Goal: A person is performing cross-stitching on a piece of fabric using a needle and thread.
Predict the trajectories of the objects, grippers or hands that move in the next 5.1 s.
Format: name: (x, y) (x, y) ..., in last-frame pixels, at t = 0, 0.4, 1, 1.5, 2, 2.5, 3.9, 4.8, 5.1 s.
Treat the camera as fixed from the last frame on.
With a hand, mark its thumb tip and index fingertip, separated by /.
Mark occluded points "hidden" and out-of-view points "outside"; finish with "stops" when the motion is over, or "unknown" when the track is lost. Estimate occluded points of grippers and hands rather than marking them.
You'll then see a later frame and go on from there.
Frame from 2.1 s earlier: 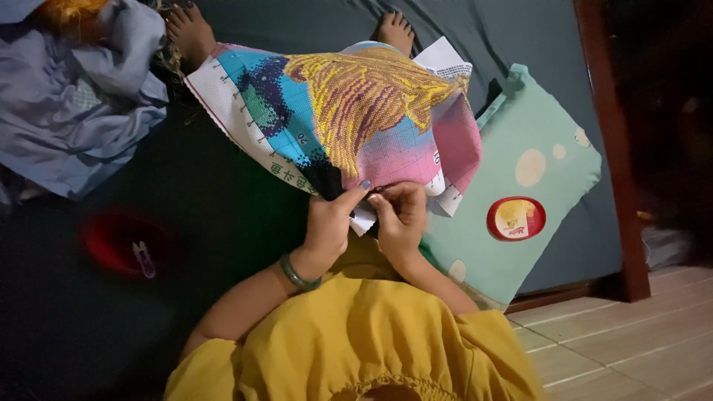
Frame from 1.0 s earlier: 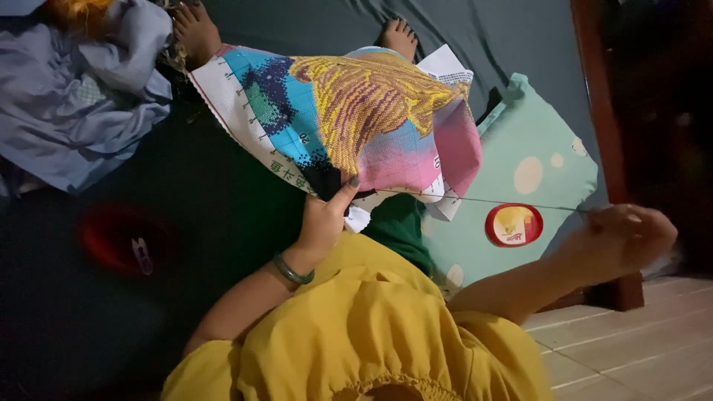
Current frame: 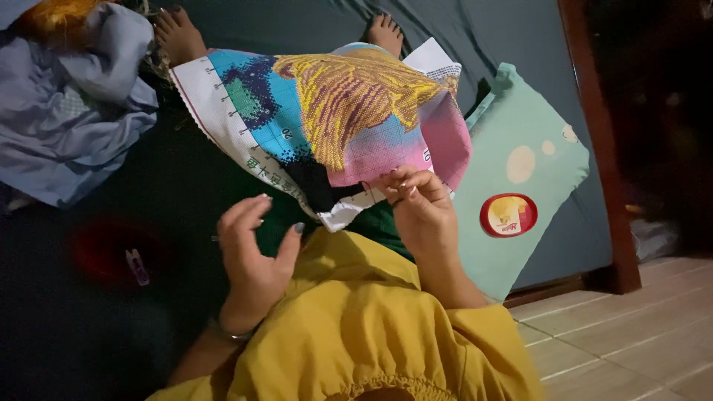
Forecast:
needle with black thread: (390, 188) (372, 198) (374, 195) (372, 196) (375, 194) (367, 209) (479, 234) (361, 195) (362, 196)
left hand: (299, 225)/(267, 198) (377, 216)/(370, 210) (365, 207)/(362, 199) (358, 208)/(354, 211) (343, 195)/(344, 193) (276, 214)/(279, 218) (326, 222)/(299, 189) (354, 189)/(341, 169) (357, 192)/(344, 169)
right hand: (409, 188)/(409, 187) (385, 200)/(385, 199) (393, 187)/(392, 191) (400, 183)/(398, 185) (407, 178)/(405, 180) (394, 194)/(394, 197) (550, 242)/(536, 244) (367, 200)/(365, 193) (365, 200)/(364, 194)

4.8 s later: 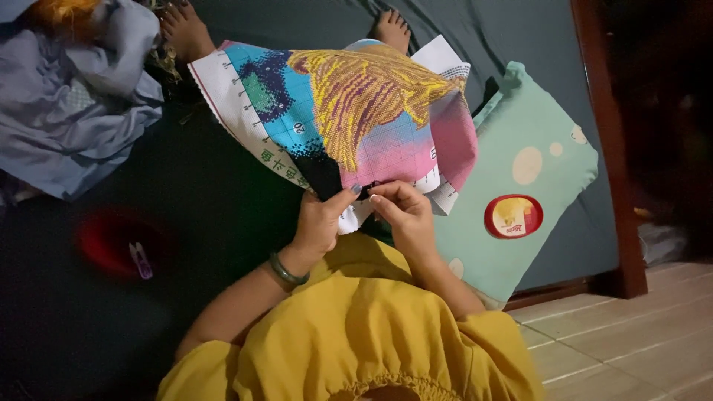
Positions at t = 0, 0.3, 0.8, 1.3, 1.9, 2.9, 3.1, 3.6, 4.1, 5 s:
needle with black thread: (369, 193) (369, 194) (370, 194) (369, 192) (369, 191) (371, 189) (371, 189) (368, 186) (525, 228) (371, 195)
left hand: (361, 187)/(349, 166) (365, 190)/(352, 166) (363, 194)/(355, 173) (367, 191)/(354, 168) (359, 198)/(353, 182) (364, 186)/(351, 175) (364, 186)/(353, 177) (364, 188)/(357, 173) (359, 182)/(352, 194) (364, 187)/(358, 173)
right hand: (374, 198)/(373, 191) (373, 198)/(372, 192) (373, 198)/(371, 193) (374, 198)/(372, 191) (374, 196)/(373, 190) (373, 192)/(375, 191) (374, 192)/(376, 189) (376, 178)/(374, 178) (611, 243)/(597, 250) (378, 200)/(375, 192)

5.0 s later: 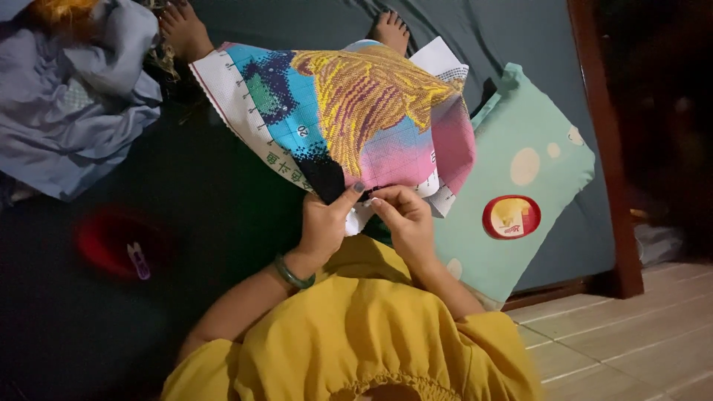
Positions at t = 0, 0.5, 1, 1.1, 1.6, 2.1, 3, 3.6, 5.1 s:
needle with black thread: (370, 196) (371, 196) (373, 193) (373, 192) (372, 191) (392, 191) (460, 197) (372, 200) (371, 195)
left hand: (363, 189)/(357, 174) (364, 190)/(358, 175) (371, 187)/(362, 170) (367, 186)/(360, 173) (369, 190)/(357, 174) (357, 194)/(357, 191) (358, 193)/(356, 182) (366, 194)/(361, 182) (368, 190)/(358, 177)
right hand: (376, 201)/(374, 193) (375, 200)/(373, 193) (375, 198)/(374, 193) (375, 196)/(376, 195) (374, 194)/(377, 195) (400, 197)/(402, 210) (514, 207)/(503, 196) (375, 203)/(375, 196) (375, 197)/(381, 194)

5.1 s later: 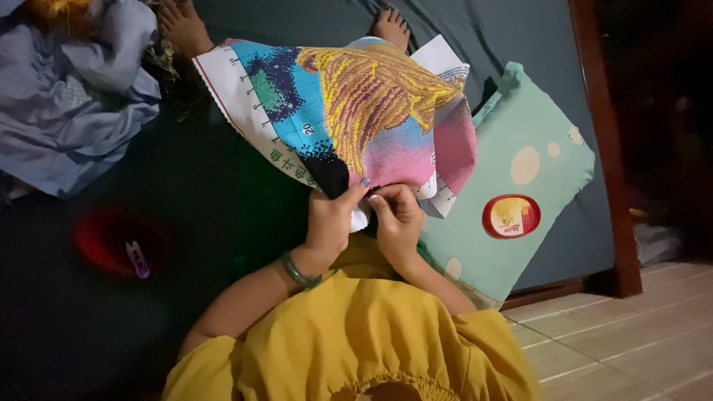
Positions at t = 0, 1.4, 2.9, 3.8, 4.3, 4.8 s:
needle with black thread: (372, 193) (409, 205) (373, 197) stops
left hand: (368, 188)/(359, 175) (363, 191)/(360, 178) (364, 202)/(359, 193) (363, 189)/(355, 175) (365, 187)/(357, 175) (368, 190)/(363, 179)
right hand: (376, 194)/(381, 192) (441, 208)/(436, 204) (377, 203)/(377, 199) (370, 199)/(371, 201) (373, 199)/(374, 202) (373, 193)/(392, 185)

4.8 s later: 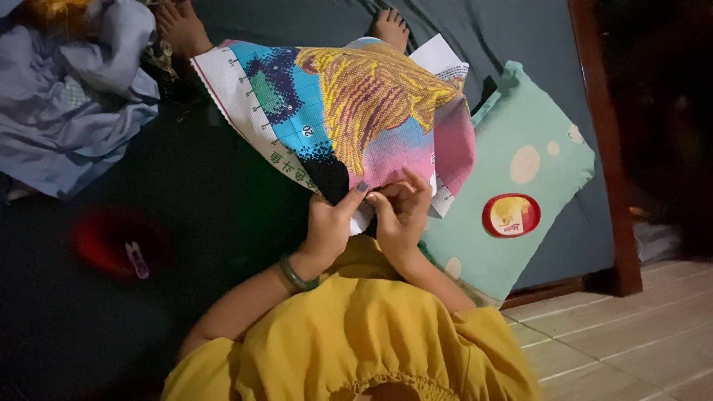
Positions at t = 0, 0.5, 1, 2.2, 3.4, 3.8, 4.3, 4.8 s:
needle with black thread: (371, 192) (475, 210) (568, 222) (371, 198) (374, 198) (552, 218) (403, 203) (367, 201)
left hand: (367, 189)/(363, 178) (352, 192)/(348, 192) (356, 186)/(354, 196) (363, 199)/(359, 186) (359, 199)/(355, 186) (353, 191)/(342, 215) (355, 197)/(350, 181) (357, 200)/(351, 184)
right hand: (372, 192)/(391, 184) (539, 218)/(522, 216) (648, 230)/(639, 223) (372, 202)/(373, 196) (387, 197)/(383, 199) (618, 231)/(606, 229) (419, 228)/(412, 212) (370, 205)/(371, 197)

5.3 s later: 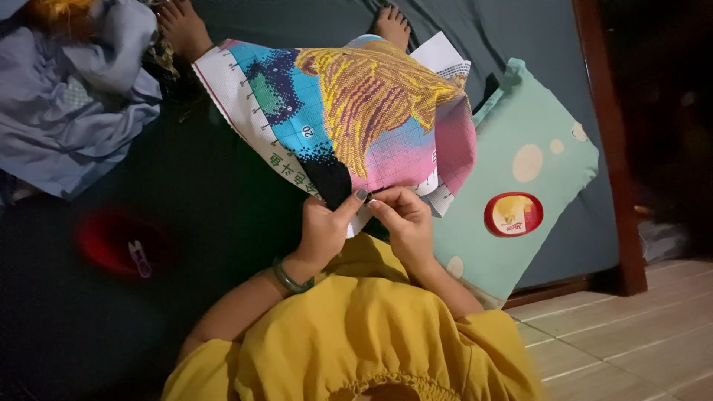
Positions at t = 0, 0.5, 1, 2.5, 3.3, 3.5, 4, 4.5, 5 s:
needle with black thread: (369, 198) (372, 196) (367, 197) (536, 199) (369, 200) (370, 200) (370, 197) stops
left hand: (363, 196)/(356, 178) (367, 192)/(359, 173) (364, 188)/(360, 177) (356, 187)/(349, 195) (365, 196)/(357, 181) (364, 195)/(359, 183) (362, 200)/(357, 190) (364, 189)/(351, 172) (357, 192)/(359, 203)
right hand: (372, 203)/(373, 196) (372, 200)/(373, 198) (370, 199)/(372, 199) (562, 209)/(564, 207) (374, 205)/(374, 197) (373, 203)/(374, 198) (372, 200)/(372, 197) (369, 198)/(371, 202) (376, 189)/(372, 191)

